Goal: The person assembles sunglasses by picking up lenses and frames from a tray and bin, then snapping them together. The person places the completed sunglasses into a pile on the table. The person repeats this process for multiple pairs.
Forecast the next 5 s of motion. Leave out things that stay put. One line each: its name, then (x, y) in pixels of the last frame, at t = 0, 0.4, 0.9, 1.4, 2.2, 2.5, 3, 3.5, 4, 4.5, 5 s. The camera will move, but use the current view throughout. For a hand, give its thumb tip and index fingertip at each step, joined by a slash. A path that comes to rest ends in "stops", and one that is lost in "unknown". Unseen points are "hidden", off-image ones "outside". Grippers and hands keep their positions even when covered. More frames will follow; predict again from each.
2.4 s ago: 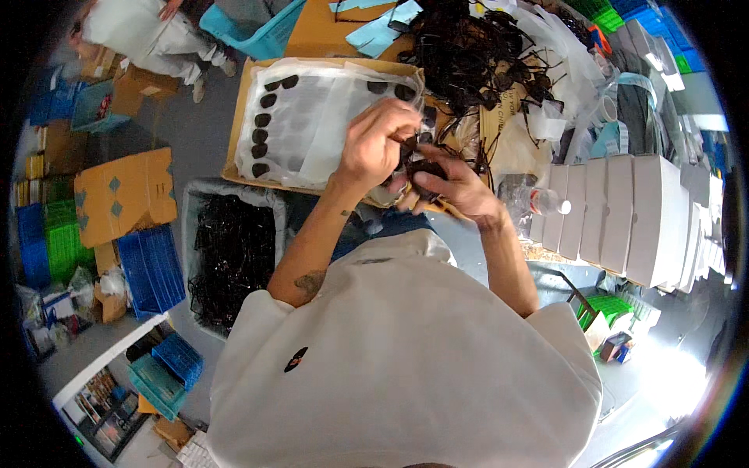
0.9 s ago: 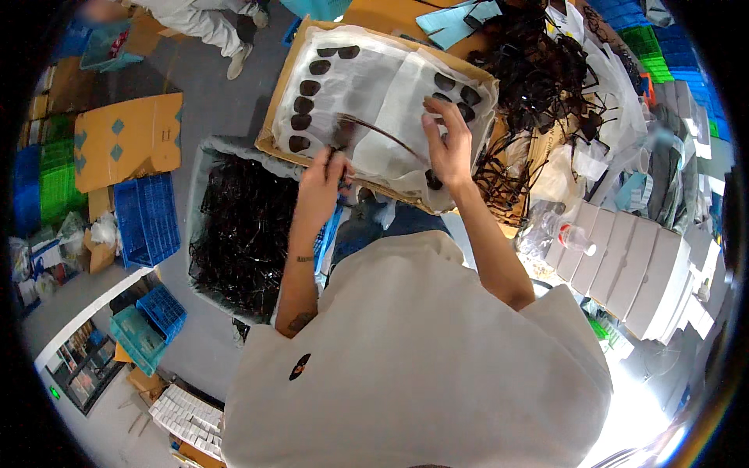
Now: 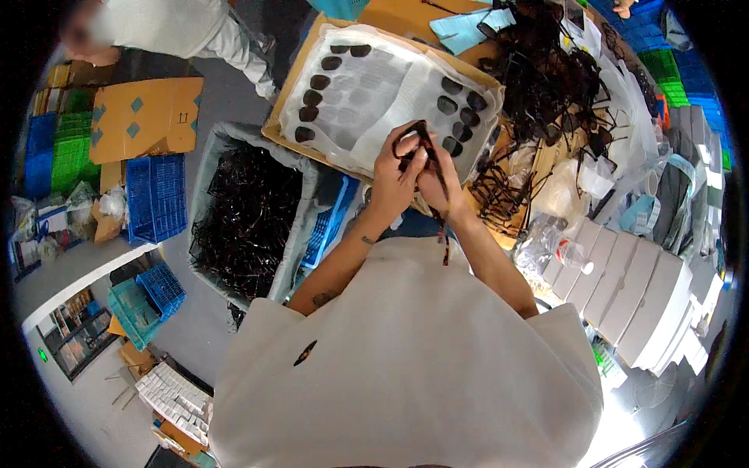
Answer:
tortoiseshell sunglasses frame: (417, 150) (291, 149) (300, 165) (502, 186) hidden hidden hidden hidden hidden hidden hidden
tortoiseshell sunglasses frame: hidden hidden hidden hidden (598, 122) (644, 126) (480, 173) (298, 136) (274, 184) (285, 167) (388, 156)
dark sunglass lens: (426, 166) (389, 84) (354, 65) stops
dark sunglass lens: hidden hidden hidden hidden hidden hidden hidden (387, 123) (359, 75) (343, 81) (343, 81)
dark sunglass lens: hidden hidden hidden hidden hidden hidden (474, 165) (279, 129) (259, 175) (277, 151) (406, 172)
left hand: (416, 147)/(421, 136) (276, 136)/(290, 124) (273, 156)/(291, 145) (506, 204)/(501, 162) (516, 211)/(508, 192) (545, 199)/(548, 184) (480, 184)/(482, 166) (287, 132)/(306, 126) (264, 178)/(277, 176) (282, 161)/(296, 163) (375, 153)/(399, 140)
right hand: (411, 164)/(406, 147) (381, 90)/(382, 81) (376, 65)/(385, 59) (509, 193)/(513, 175) (586, 130)/(591, 126) (642, 129)/(644, 119) (464, 179)/(459, 160) (382, 127)/(377, 115) (349, 85)/(350, 80) (349, 77)/(360, 63) (402, 179)/(394, 172)

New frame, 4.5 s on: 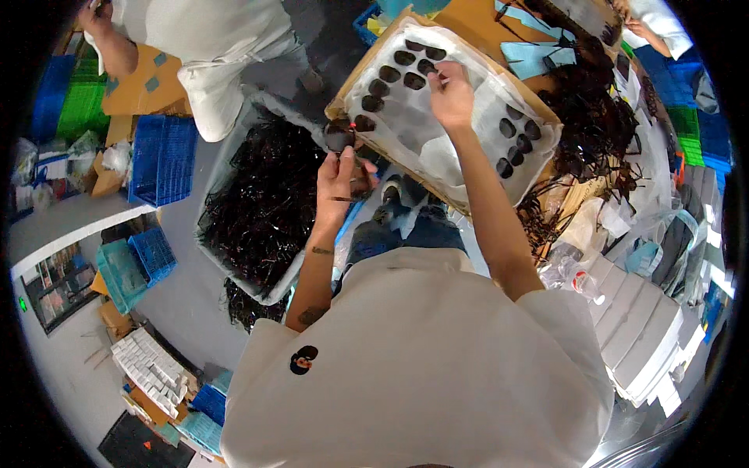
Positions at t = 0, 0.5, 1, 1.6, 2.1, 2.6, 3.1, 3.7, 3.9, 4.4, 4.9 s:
tortoiseshell sunglasses frame: (348, 154) (465, 170) (457, 149) (438, 136) (544, 215) (546, 223) hidden hidden hidden hidden hidden
tortoiseshell sunglasses frame: hidden hidden hidden hidden hidden (601, 167) (646, 220) (471, 168) (456, 168) (341, 162) (414, 167)
dark sunglass lens: (339, 136) (470, 188) (478, 162) (497, 139) stops
dark sunglass lens: hidden hidden hidden hidden hidden hidden hidden (480, 191) (468, 202) (414, 91) (403, 95)
dark sunglass lens: hidden hidden hidden hidden hidden hidden hidden (460, 146) (446, 152) (318, 149) (394, 155)
left hand: (349, 148)/(359, 154) (461, 166)/(477, 156) (469, 149)/(477, 143) (422, 121)/(443, 132) (542, 225)/(545, 218) (542, 239)/(549, 219) (600, 213)/(606, 174) (493, 189)/(496, 168) (475, 172)/(481, 158) (339, 157)/(356, 158) (412, 170)/(397, 170)
right hand: (426, 78)/(438, 68) (472, 195)/(463, 185) (475, 153)/(470, 140) (540, 160)/(548, 149) (630, 225)/(636, 223) (606, 168)/(609, 164) (638, 226)/(649, 212) (476, 186)/(474, 165) (464, 176)/(458, 160) (413, 90)/(419, 83) (431, 146)/(426, 131)

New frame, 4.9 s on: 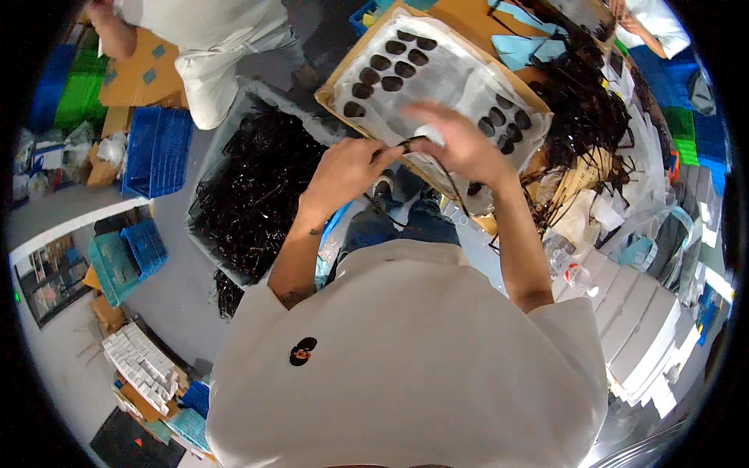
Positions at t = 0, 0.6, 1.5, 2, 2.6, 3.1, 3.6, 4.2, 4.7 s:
tortoiseshell sunglasses frame: (400, 149) (451, 130) (544, 222) (533, 217) hidden hidden hidden hidden hidden
tortoiseshell sunglasses frame: hidden hidden hidden hidden (629, 145) (619, 201) (502, 170) (459, 148) (306, 119)
dark sunglass lens: (382, 139) (469, 154) (474, 143) stops
dark sunglass lens: hidden hidden hidden hidden hidden hidden (498, 155) (458, 167) (419, 120)
left hand: (398, 151)/(383, 153) (451, 134)/(455, 130) (536, 229)/(548, 224) (535, 217)/(529, 207) (534, 206)/(531, 198) (578, 162)/(577, 147) (505, 118)/(503, 124) (456, 159)/(453, 155) (303, 117)/(313, 115)
right hand: (417, 127)/(412, 112) (462, 154)/(462, 137) (627, 210)/(626, 210) (560, 162)/(567, 150) (635, 145)/(639, 143) (615, 192)/(621, 190) (563, 221)/(540, 163) (445, 160)/(447, 140) (413, 124)/(412, 112)

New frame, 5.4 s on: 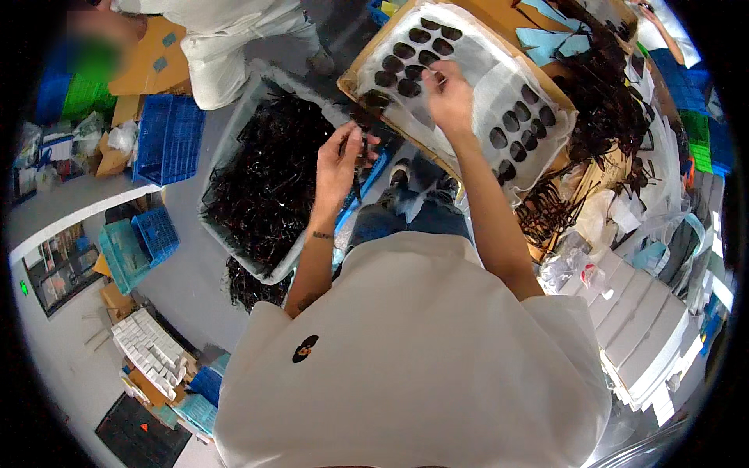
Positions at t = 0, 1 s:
tortoiseshell sunglasses frame: (367, 126) (476, 140)
left hand: (362, 135)/(365, 130) (468, 95)/(477, 110)
right hand: (423, 79)/(433, 70) (496, 145)/(497, 134)

